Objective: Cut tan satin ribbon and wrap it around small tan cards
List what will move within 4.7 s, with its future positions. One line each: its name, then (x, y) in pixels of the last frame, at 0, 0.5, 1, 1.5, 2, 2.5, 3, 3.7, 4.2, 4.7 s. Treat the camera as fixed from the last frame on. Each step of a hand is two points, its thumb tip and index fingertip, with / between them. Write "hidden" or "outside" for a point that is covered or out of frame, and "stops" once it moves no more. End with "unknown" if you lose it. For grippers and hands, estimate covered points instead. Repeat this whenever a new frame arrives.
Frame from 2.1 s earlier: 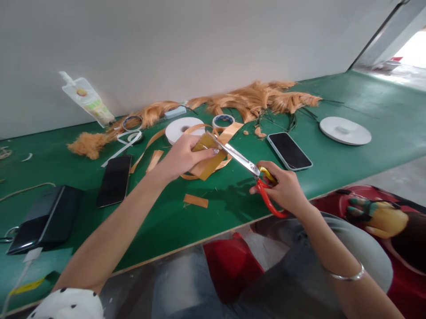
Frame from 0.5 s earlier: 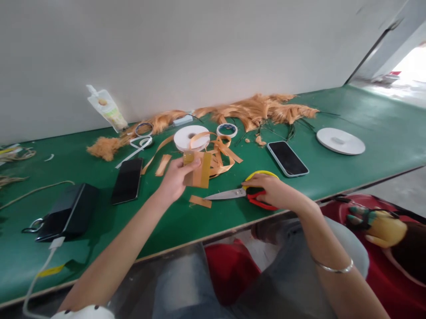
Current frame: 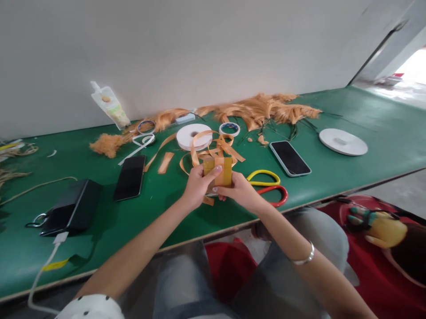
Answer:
small tan card: (218, 173) (217, 174) (218, 174) (218, 175) (218, 176) (225, 188) (225, 191) stops
folded length of tan satin ribbon: (219, 171) (218, 171) (220, 172) (221, 172) (220, 172) (228, 188) (228, 191) stops
left hand: (225, 167)/(221, 171) (214, 167)/(214, 173) (218, 169)/(215, 175) (217, 169)/(215, 175) (227, 179)/(220, 176) (232, 190)/(227, 187) (232, 192)/(230, 190) (231, 185)/(220, 194) (228, 183)/(219, 192) (232, 187)/(225, 189)
right hand: (212, 190)/(215, 183) (213, 191)/(219, 192) (218, 191)/(221, 192) (219, 191)/(222, 189) (216, 192)/(220, 192) (226, 177)/(226, 173) (226, 180)/(225, 177) (225, 180)/(229, 179) stops

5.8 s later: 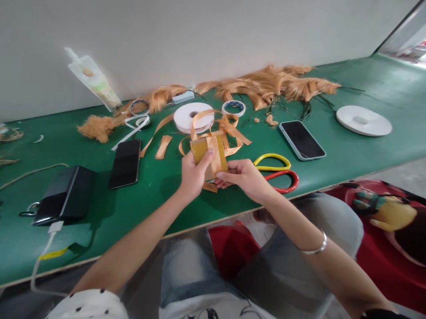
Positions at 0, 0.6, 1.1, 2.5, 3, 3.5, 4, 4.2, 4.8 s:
small tan card: (210, 156) (216, 159) (215, 159) (222, 170) (223, 171) (223, 171) (225, 172) (228, 177) (228, 177)
folded length of tan satin ribbon: (214, 155) (220, 156) (219, 155) (227, 169) (227, 169) (228, 170) (229, 170) (233, 177) (233, 178)
left hand: (214, 149)/(212, 151) (220, 155)/(218, 161) (219, 154)/(217, 157) (230, 166)/(227, 166) (231, 167)/(227, 166) (232, 167)/(227, 166) (233, 168)/(228, 169) (236, 173)/(233, 172) (235, 174)/(233, 171)
right hand: (213, 176)/(215, 177) (217, 182)/(221, 184) (218, 181)/(221, 180) (285, 141)/(306, 121) (311, 138)/(297, 130) (311, 138)/(297, 127) unknown

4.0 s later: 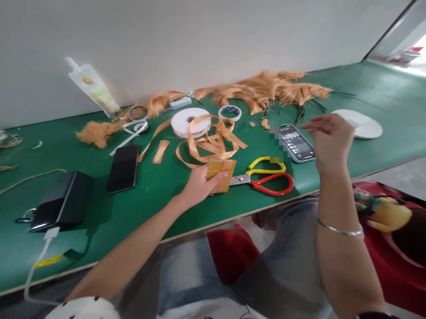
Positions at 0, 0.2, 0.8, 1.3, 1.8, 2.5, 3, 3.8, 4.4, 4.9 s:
small tan card: (220, 175) (224, 181) (223, 181) (223, 180) (222, 180) (207, 165) (210, 167) (223, 181) stops
folded length of tan satin ribbon: (225, 174) (229, 180) (228, 181) (228, 182) (227, 183) (216, 162) (218, 164) (231, 182) stops
left hand: (228, 172)/(223, 172) (231, 177)/(229, 175) (230, 178)/(229, 175) (230, 175)/(228, 176) (228, 174)/(226, 175) (217, 162)/(213, 163) (219, 165)/(215, 169) (233, 178)/(228, 176) (232, 177)/(231, 172) (234, 179)/(232, 172)

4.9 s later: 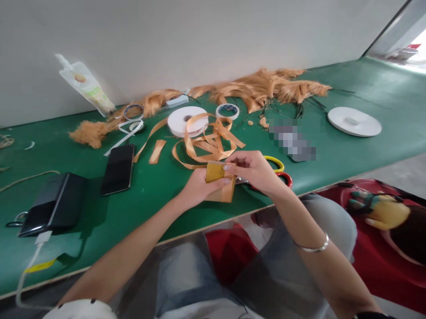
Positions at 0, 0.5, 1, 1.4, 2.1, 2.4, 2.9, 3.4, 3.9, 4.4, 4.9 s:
small tan card: (220, 182) (221, 183) (221, 182) (219, 180) (200, 163) (201, 164) (201, 164) (203, 164) (202, 164) stops
folded length of tan satin ribbon: (228, 184) (229, 186) (229, 185) (228, 183) (211, 159) stops
left hand: (231, 179)/(229, 172) (231, 180)/(228, 178) (231, 180)/(223, 185) (228, 177)/(221, 183) (208, 156)/(205, 163) (210, 158)/(208, 162) (213, 160)/(208, 160) (215, 162)/(212, 161) (214, 162)/(211, 162) (213, 160)/(211, 160) (211, 158)/(207, 156)
right hand: (223, 169)/(226, 170) (225, 169)/(228, 170) (226, 168)/(229, 169) (225, 166)/(229, 168) (207, 179)/(212, 181) (208, 175)/(215, 181) (206, 179)/(213, 181) (210, 183)/(215, 181) (211, 183)/(217, 181) (212, 181)/(217, 180) (213, 175)/(222, 176)

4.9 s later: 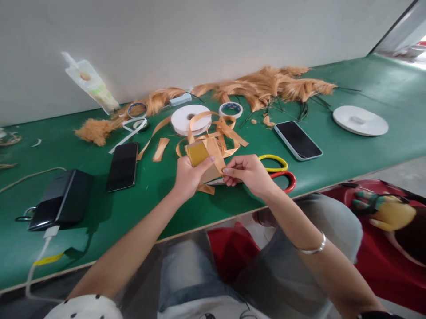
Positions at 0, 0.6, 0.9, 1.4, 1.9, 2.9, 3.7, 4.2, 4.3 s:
scissors with red and yellow handles: (264, 175) (264, 175) (264, 175) (264, 175) (264, 175) (264, 175) (256, 176) (263, 159) (264, 156)
small tan card: (204, 160) (207, 159) (202, 155) (191, 169) (190, 174) stops
folded length of tan satin ribbon: (216, 156) (221, 155) (234, 148) (219, 152) (218, 145) (231, 159) (210, 138) (193, 129) (194, 129)
left hand: (215, 156)/(211, 154) (216, 157)/(212, 152) (210, 154)/(203, 146) (207, 159)/(196, 141) (223, 136)/(224, 154) (240, 155)/(234, 169) (210, 136)/(215, 146) (195, 128)/(199, 136) (196, 129)/(199, 137)
right hand: (217, 173)/(226, 174) (224, 171)/(234, 173) (237, 163)/(245, 167) (223, 169)/(230, 173) (220, 165)/(224, 168) (235, 153)/(233, 159) (274, 179)/(247, 169) (268, 169)/(255, 155) (264, 170)/(257, 150)

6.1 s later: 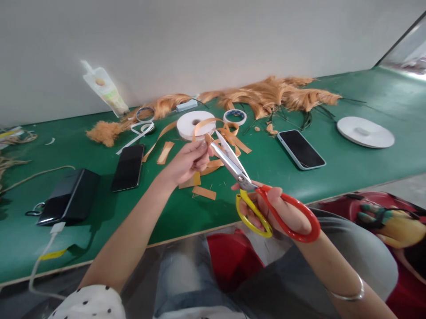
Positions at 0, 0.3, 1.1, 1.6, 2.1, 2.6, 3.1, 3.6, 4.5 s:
scissors with red and yellow handles: (252, 189) (253, 188) (251, 185) (252, 185) (273, 168) (262, 166) (269, 159) (267, 155) (247, 166)
folded length of tan satin ribbon: (208, 142) (211, 143) (215, 146) (214, 147) (236, 177) (230, 180) (229, 164) (230, 171) (234, 200)
left hand: (209, 143)/(210, 155) (213, 145)/(214, 158) (218, 147)/(212, 162) (216, 147)/(212, 162) (238, 176)/(228, 190) (240, 184)/(238, 185) (234, 161)/(229, 170) (234, 168)/(228, 178) (240, 201)/(229, 205)
right hand: (248, 195)/(235, 186) (250, 190)/(234, 186) (261, 178)/(235, 190) (258, 179)/(236, 190) (246, 186)/(260, 168) (246, 182)/(253, 167) (241, 168)/(258, 159) (240, 168)/(255, 156) (238, 184)/(238, 167)

